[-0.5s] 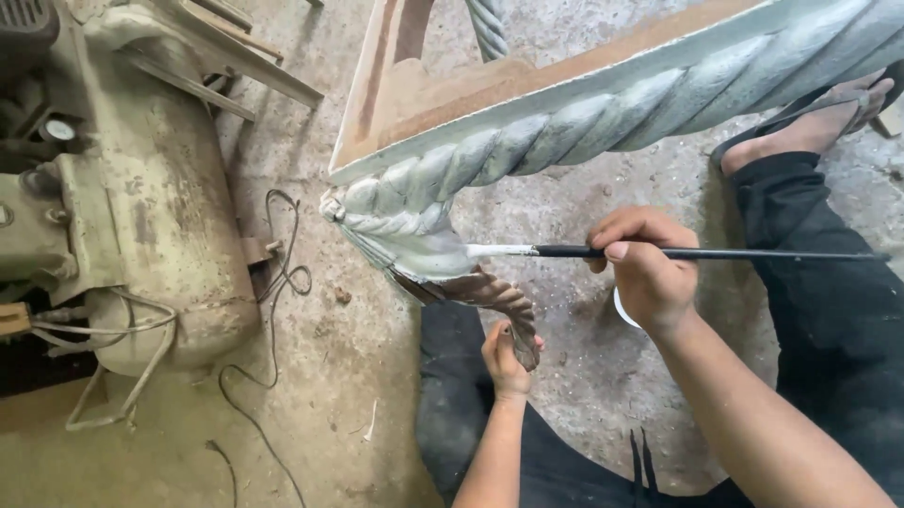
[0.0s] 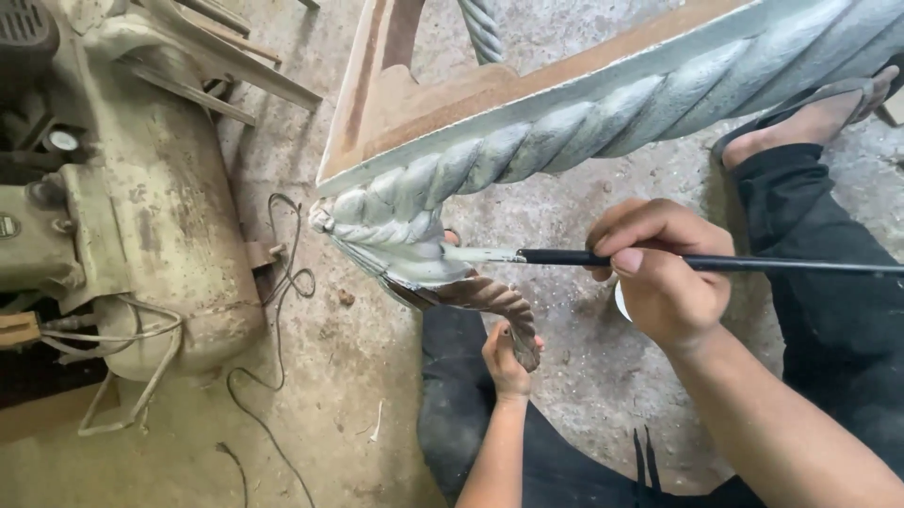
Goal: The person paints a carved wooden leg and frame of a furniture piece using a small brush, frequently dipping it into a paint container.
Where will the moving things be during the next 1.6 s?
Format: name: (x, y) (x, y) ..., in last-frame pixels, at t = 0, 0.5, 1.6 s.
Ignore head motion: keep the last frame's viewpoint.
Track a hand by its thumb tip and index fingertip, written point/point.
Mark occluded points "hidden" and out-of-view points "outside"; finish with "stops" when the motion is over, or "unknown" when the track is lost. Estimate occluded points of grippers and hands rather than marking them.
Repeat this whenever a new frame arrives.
black-handled paintbrush: (699, 262) (703, 290) (648, 395)
carved wooden furniture frame: (537, 141) (530, 126) (561, 44)
right hand: (622, 265)/(604, 251) (634, 272)/(622, 266) (582, 333)/(586, 319)

